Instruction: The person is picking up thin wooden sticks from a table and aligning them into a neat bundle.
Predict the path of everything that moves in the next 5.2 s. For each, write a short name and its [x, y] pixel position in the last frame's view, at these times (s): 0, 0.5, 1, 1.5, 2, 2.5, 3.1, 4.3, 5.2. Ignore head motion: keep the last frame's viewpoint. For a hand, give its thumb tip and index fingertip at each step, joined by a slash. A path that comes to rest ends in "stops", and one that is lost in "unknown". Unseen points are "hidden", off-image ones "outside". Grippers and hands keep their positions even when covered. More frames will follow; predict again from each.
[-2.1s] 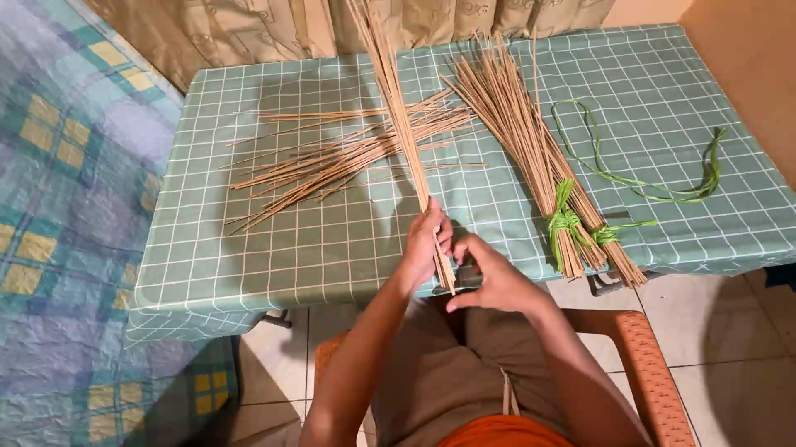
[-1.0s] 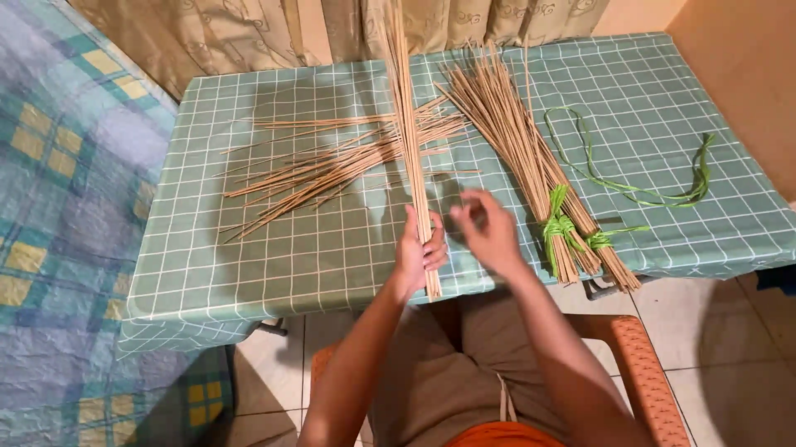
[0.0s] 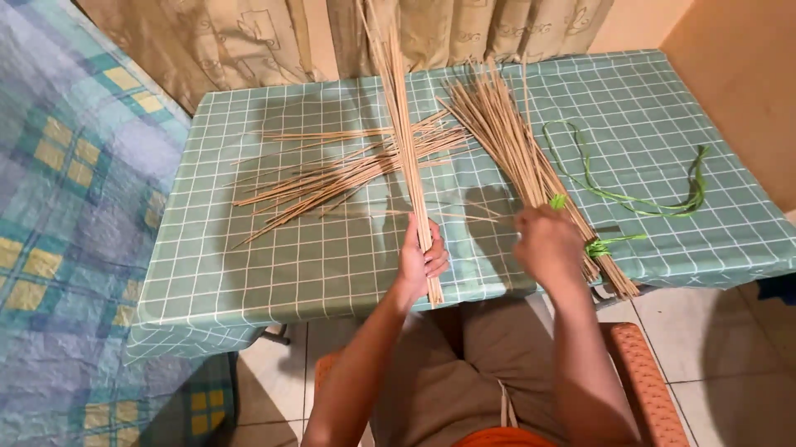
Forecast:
untied bundle of thin wooden sticks: [408, 149] [406, 147] [406, 148] [420, 151] [380, 117] [398, 120] [439, 125] [402, 131] [387, 135]
thin wooden stick: [420, 215] [495, 184] [490, 169] [430, 198] [418, 176] hidden hidden hidden hidden
left hand: [408, 214]/[436, 237] [407, 214]/[435, 237] [407, 214]/[436, 236] [442, 214]/[443, 234] [417, 154]/[428, 184] [429, 152]/[443, 184] [458, 158]/[473, 183] [433, 191]/[453, 204] [419, 194]/[439, 208]
right hand: [525, 244]/[521, 234] [592, 239]/[585, 229] [543, 218]/[539, 217] [439, 269]/[442, 255] [451, 284]/[460, 242] [461, 279]/[475, 224] [472, 276]/[493, 218] [468, 258]/[473, 258] [455, 269]/[461, 267]

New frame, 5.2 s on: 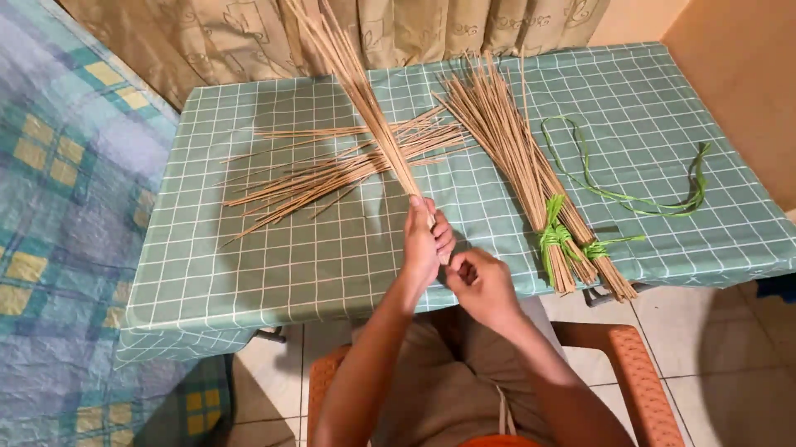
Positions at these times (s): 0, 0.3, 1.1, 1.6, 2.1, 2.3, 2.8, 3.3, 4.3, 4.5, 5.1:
untied bundle of thin wooden sticks: [379, 134] [376, 150] [377, 145] [378, 151] [384, 149] [385, 152] [348, 173] [352, 169] [393, 158] [388, 160] [403, 154]
thin wooden stick: hidden hidden hidden [437, 156] [402, 188] [401, 197] [372, 188] hidden hidden hidden hidden
thin wooden stick: hidden hidden hidden [406, 178] [406, 178] [406, 178] [406, 178] [406, 178] [375, 188] [396, 210] [423, 195]
left hand: [412, 196]/[433, 210] [395, 200]/[412, 217] [394, 205]/[412, 223] [394, 209]/[415, 221] [406, 212]/[426, 223] [412, 211]/[422, 230] [382, 204]/[396, 216] [384, 207]/[400, 219] [398, 210]/[420, 227] [394, 212]/[417, 229] [424, 214]/[438, 223]
right hand: [450, 272]/[455, 270] [435, 246]/[432, 244] [439, 160]/[430, 146] [472, 229]/[463, 221] [427, 257]/[425, 250] [424, 263]/[421, 259] [439, 315]/[437, 283] [431, 313]/[432, 305] [441, 196]/[440, 196] [490, 246]/[481, 235] [433, 272]/[436, 234]

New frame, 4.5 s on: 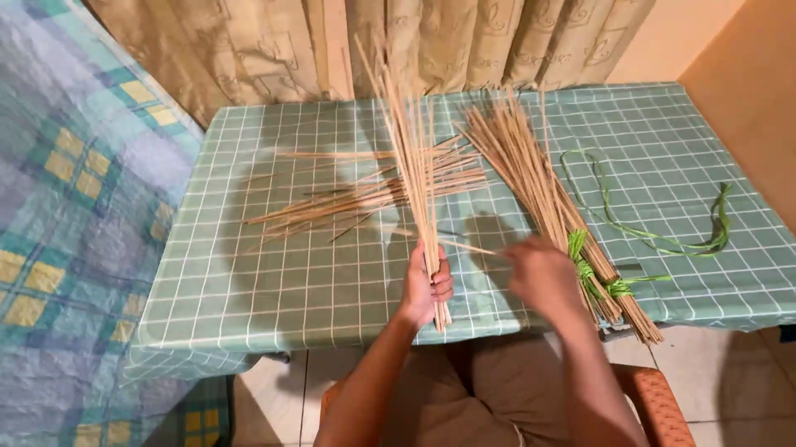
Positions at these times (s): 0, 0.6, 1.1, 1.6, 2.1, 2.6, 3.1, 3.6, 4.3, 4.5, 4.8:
untied bundle of thin wooden sticks: [415, 186] [431, 181] [395, 178] [383, 190] [388, 197] [424, 182] [431, 176] [430, 176] [436, 183] [430, 183] [426, 180]
thin wooden stick: [423, 237] [454, 225] [434, 222] [409, 188] [413, 200] hidden hidden hidden hidden hidden hidden
thin wooden stick: hidden hidden hidden hidden hidden hidden [392, 191] [394, 189] [455, 218] [444, 221] [438, 217]
left hand: [420, 238]/[442, 257] [451, 243]/[463, 251] [434, 234]/[441, 251] [418, 236]/[433, 247] [419, 239]/[434, 254] [423, 236]/[448, 253] [430, 236]/[450, 256] [429, 236]/[449, 258] [458, 256]/[467, 261] [461, 248]/[461, 262] [446, 244]/[449, 256]
right hand: [516, 277]/[507, 265] [460, 302]/[464, 264] [442, 335]/[453, 292] [452, 350]/[474, 325] [461, 355]/[475, 318] [472, 278]/[478, 269] [471, 202]/[450, 180] [476, 214]/[476, 215] [457, 284]/[461, 259] [449, 286]/[457, 262] [445, 305]/[445, 272]

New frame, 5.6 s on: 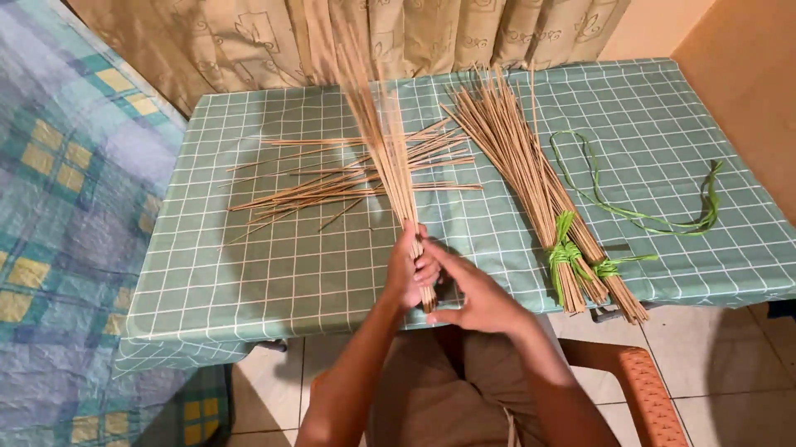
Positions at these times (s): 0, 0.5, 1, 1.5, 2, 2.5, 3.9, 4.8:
untied bundle of thin wooden sticks: [392, 169] [401, 169] [396, 172] [393, 172] [402, 176] [385, 178] [383, 183] [392, 169]
thin wooden stick: [391, 191] [377, 191] [380, 174] [456, 144] [420, 181] hidden hidden hidden
left hand: [405, 218]/[426, 234] [404, 221]/[429, 243] [401, 224]/[429, 246] [394, 228]/[425, 247] [444, 240]/[437, 245] [427, 229]/[435, 260] [400, 225]/[427, 234] [399, 220]/[426, 242]
right hand: [427, 327]/[424, 246] [460, 212]/[448, 178] [469, 229]/[462, 219] [479, 249]/[473, 245] [438, 272]/[438, 254] [430, 303]/[422, 259] [434, 331]/[415, 258] [439, 194]/[431, 178]

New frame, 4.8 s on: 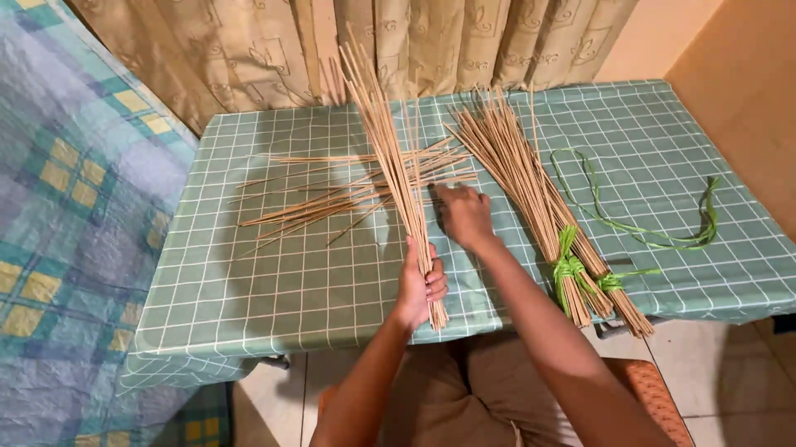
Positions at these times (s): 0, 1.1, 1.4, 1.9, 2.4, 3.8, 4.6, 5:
thin wooden stick: [386, 205] [460, 246] [491, 244] [505, 222] [425, 203] hidden hidden hidden
thin wooden stick: hidden [412, 226] [412, 226] [412, 226] [412, 226] [431, 241] [414, 222] [413, 224]
left hand: [406, 235]/[432, 257] [409, 240]/[436, 257] [403, 240]/[431, 257] [411, 240]/[444, 249] [436, 242]/[442, 273] [431, 244]/[435, 255] [440, 247]/[443, 252] [431, 240]/[435, 263]
right hand: [444, 210]/[436, 194] [567, 266]/[554, 259] [608, 248]/[597, 245] [563, 252]/[563, 250] [421, 327]/[430, 303] [478, 250]/[471, 254] [446, 287]/[443, 271] [436, 295]/[450, 290]

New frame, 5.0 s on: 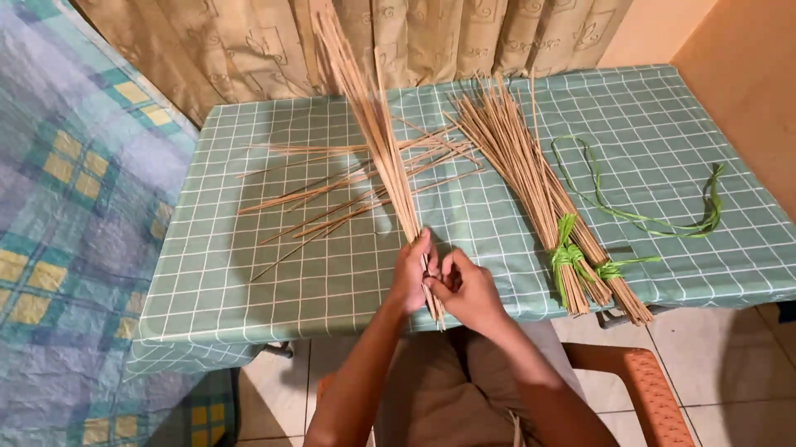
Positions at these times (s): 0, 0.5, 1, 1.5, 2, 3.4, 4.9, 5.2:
untied bundle of thin wooden sticks: [393, 176] [373, 181] [358, 189] [365, 190] [385, 199] [386, 190] [387, 179] [391, 180]
thin wooden stick: [409, 194] [409, 194] [409, 194] [409, 194] [409, 194] [409, 194] [409, 194] [395, 204]
left hand: [428, 229]/[433, 252] [416, 228]/[427, 247] [406, 232]/[417, 238] [402, 234]/[418, 244] [393, 231]/[421, 246] [394, 227]/[424, 241] stops
right hand: [432, 283]/[447, 278] [436, 310]/[443, 298] [444, 322]/[423, 275] [440, 328]/[422, 294] [437, 345]/[415, 284] [432, 323]/[424, 274] [457, 207]/[435, 180] [450, 200]/[439, 192]

